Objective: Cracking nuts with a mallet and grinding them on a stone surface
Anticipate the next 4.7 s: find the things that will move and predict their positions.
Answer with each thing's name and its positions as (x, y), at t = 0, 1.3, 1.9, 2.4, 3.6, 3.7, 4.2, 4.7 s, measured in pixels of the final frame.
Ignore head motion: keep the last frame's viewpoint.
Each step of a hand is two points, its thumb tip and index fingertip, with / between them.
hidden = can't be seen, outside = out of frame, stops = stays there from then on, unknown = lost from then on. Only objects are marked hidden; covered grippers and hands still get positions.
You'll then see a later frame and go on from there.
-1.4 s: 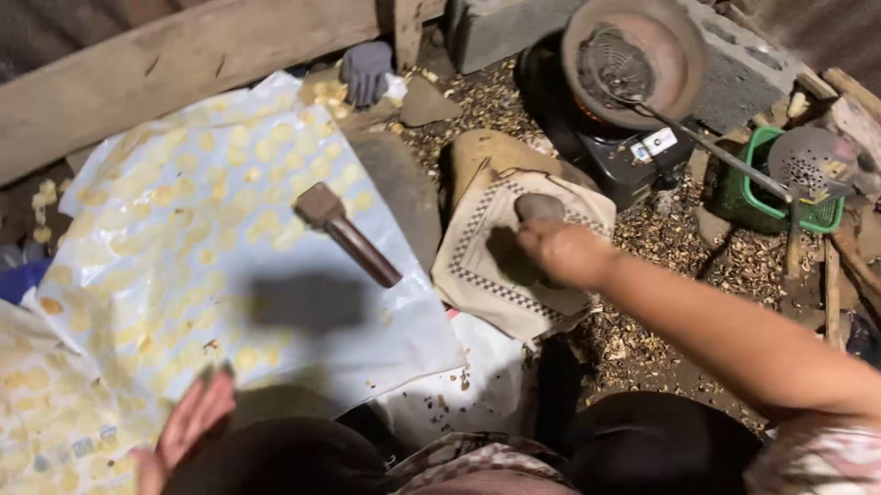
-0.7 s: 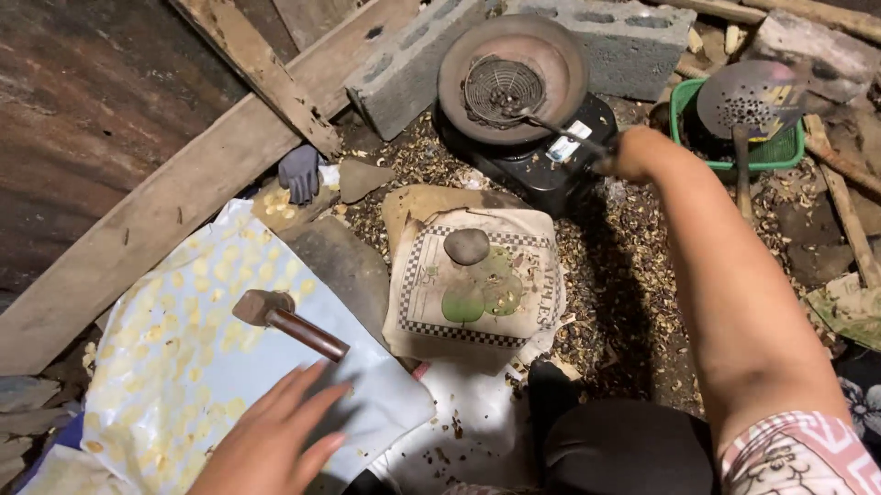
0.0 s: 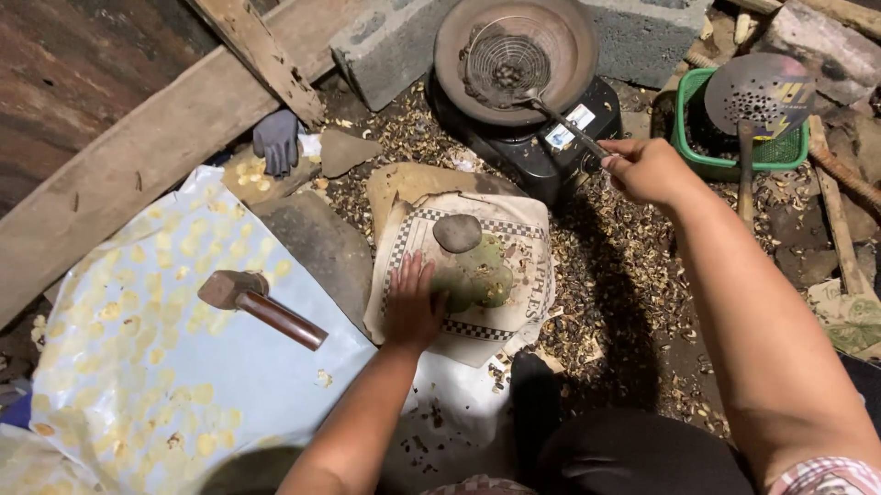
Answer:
round grey stone: (457, 232) (457, 232) (457, 232) (457, 232) (457, 232) (457, 232) (476, 256) (464, 258)
wire skimmer with metal handle: (548, 111) (776, 112) (780, 137) (717, 219) stops
perforated ladle with wooden handle: (749, 124) (749, 124) (749, 124) (602, 53) (524, 84) (517, 86) stops
left hand: (451, 293)/(433, 262) (431, 274)/(435, 265) (432, 276)/(436, 265) (437, 276)/(436, 268) (429, 279)/(426, 267) (431, 279)/(426, 267) (440, 284)/(432, 271) (427, 278)/(421, 267)
right hand: (607, 166)/(601, 151) (740, 195)/(752, 169) (733, 184)/(758, 197) (623, 153)/(637, 117) (537, 160)/(530, 137) (472, 209)/(464, 184) (465, 269)/(468, 239) (455, 273)/(456, 247)

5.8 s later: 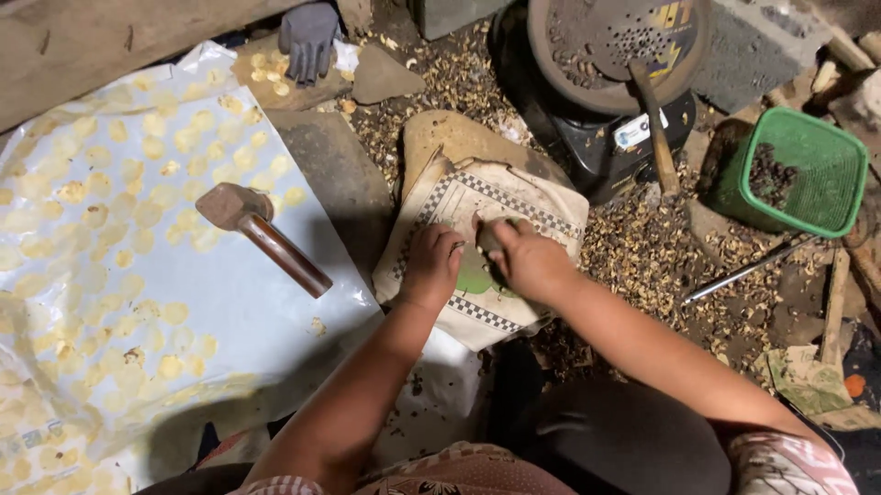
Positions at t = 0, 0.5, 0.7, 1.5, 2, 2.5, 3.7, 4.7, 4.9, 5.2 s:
round grey stone: (493, 237) (480, 241) (500, 228) (477, 239) (490, 230) (497, 239) (478, 235) (477, 247) (495, 233) (483, 244)

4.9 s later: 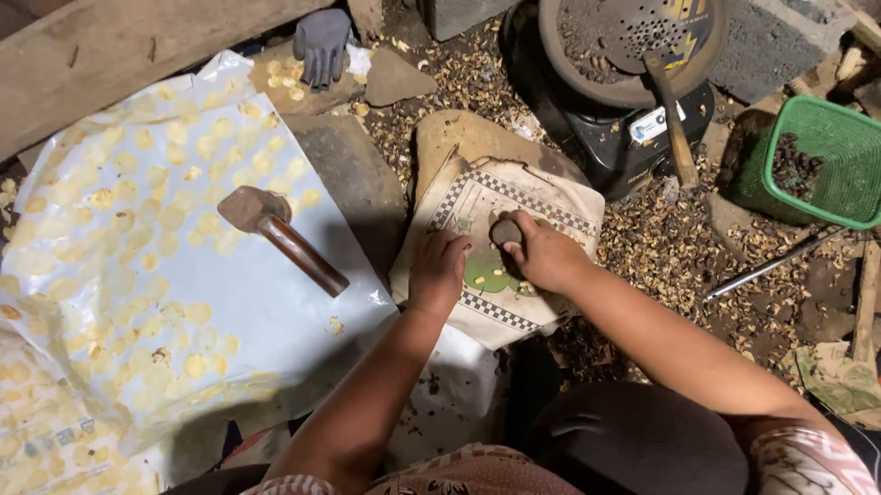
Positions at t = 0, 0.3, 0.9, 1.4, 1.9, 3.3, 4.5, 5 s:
round grey stone: (505, 231) (493, 243) (495, 226) (492, 232) (492, 241) (540, 218) (561, 241) (561, 241)
left hand: (468, 248)/(471, 238) (472, 247)/(468, 241) (456, 249)/(459, 242) (483, 254)/(476, 237) (462, 250)/(462, 243) (493, 336)/(493, 319) (424, 349)/(426, 337) (456, 271)/(452, 256)
right hand: (507, 248)/(507, 219) (507, 264)/(496, 237) (500, 248)/(497, 217) (502, 256)/(501, 225) (498, 258)/(499, 232) (522, 238)/(515, 209) (555, 278)/(548, 275) (499, 297)/(504, 293)

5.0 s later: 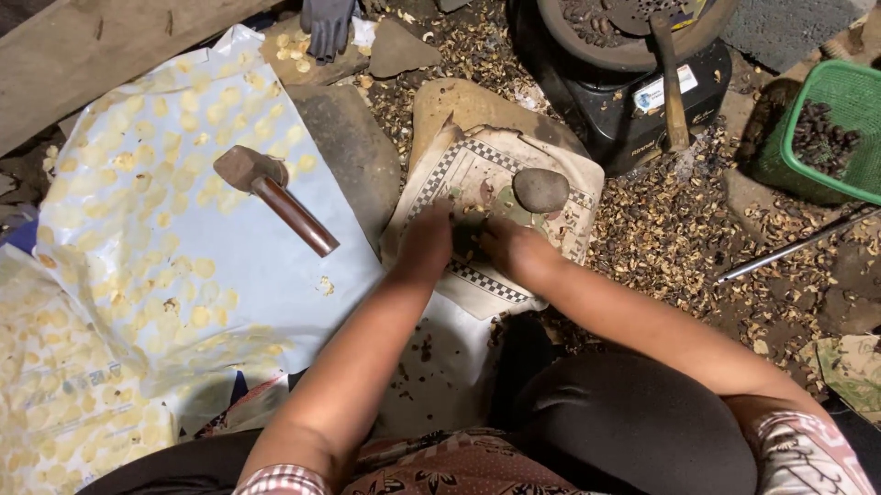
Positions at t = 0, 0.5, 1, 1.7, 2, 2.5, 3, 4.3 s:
left hand: (447, 221)/(444, 206) (475, 256)/(471, 238) (480, 231)/(482, 230) (482, 228)/(476, 223) (467, 223)/(463, 222) (482, 215)/(483, 209) (477, 223)/(474, 214) (460, 241)/(474, 244)
right hand: (481, 242)/(489, 240) (536, 242)/(534, 237) (519, 241)/(521, 236) (542, 234)/(543, 226) (557, 236)/(557, 225) (526, 244)/(514, 237) (510, 235)/(508, 222) (503, 236)/(508, 230)

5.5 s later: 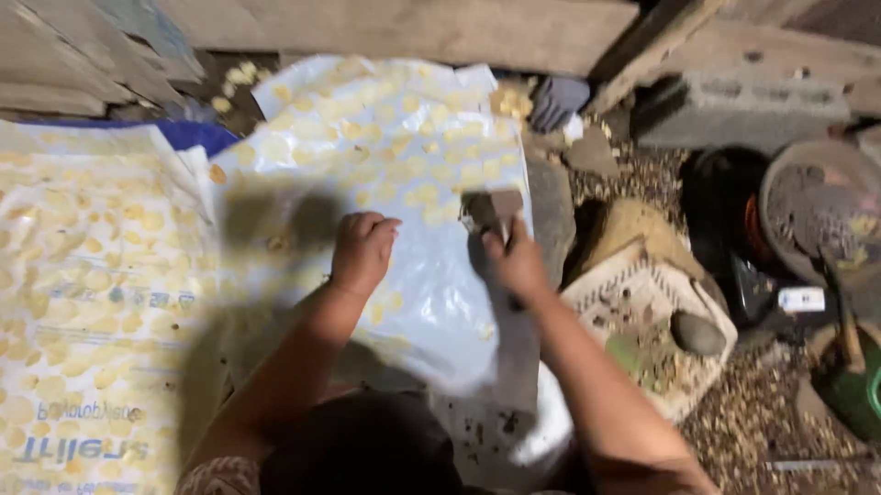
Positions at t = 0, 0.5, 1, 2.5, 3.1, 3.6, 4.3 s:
mallet with brown handle: (500, 226) (535, 305) (642, 257) (523, 273) (518, 254) (535, 247) (508, 270)
left hand: (397, 238)/(400, 227) (420, 242)/(415, 238) (515, 246)/(510, 247) (403, 256)/(395, 238) (412, 270)/(412, 255) (461, 272)/(472, 255) (381, 265)/(376, 251)
right hand: (487, 246)/(510, 235) (517, 318)/(540, 326) (606, 267)/(608, 279) (513, 286)/(540, 284) (508, 270)/(531, 272) (520, 268)/(544, 277) (496, 283)/(522, 273)

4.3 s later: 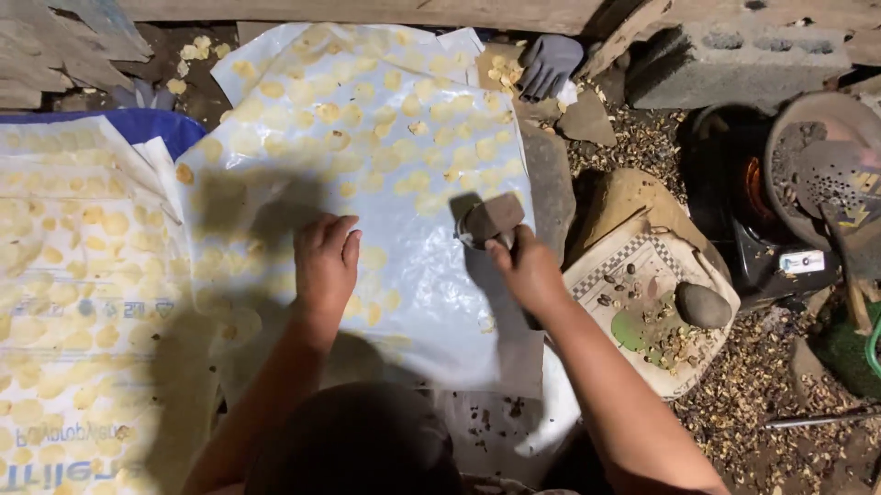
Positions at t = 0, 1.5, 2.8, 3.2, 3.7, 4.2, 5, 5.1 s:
mallet with brown handle: (500, 234) (472, 243) (448, 233) (457, 218) (444, 233) (446, 226) (432, 225) (431, 219)
left hand: (363, 232)/(356, 217) (375, 227)/(368, 209) (377, 223)/(375, 203) (334, 236)/(328, 223) (336, 235)/(329, 222) (363, 232)/(360, 227) (294, 229)/(295, 211) (322, 226)/(318, 208)
right hand: (487, 248)/(513, 236) (457, 257)/(485, 250) (436, 253)/(464, 248) (446, 239)/(472, 231) (434, 246)/(463, 239) (432, 241)/(460, 232) (422, 238)/(451, 228) (421, 236)/(450, 226)

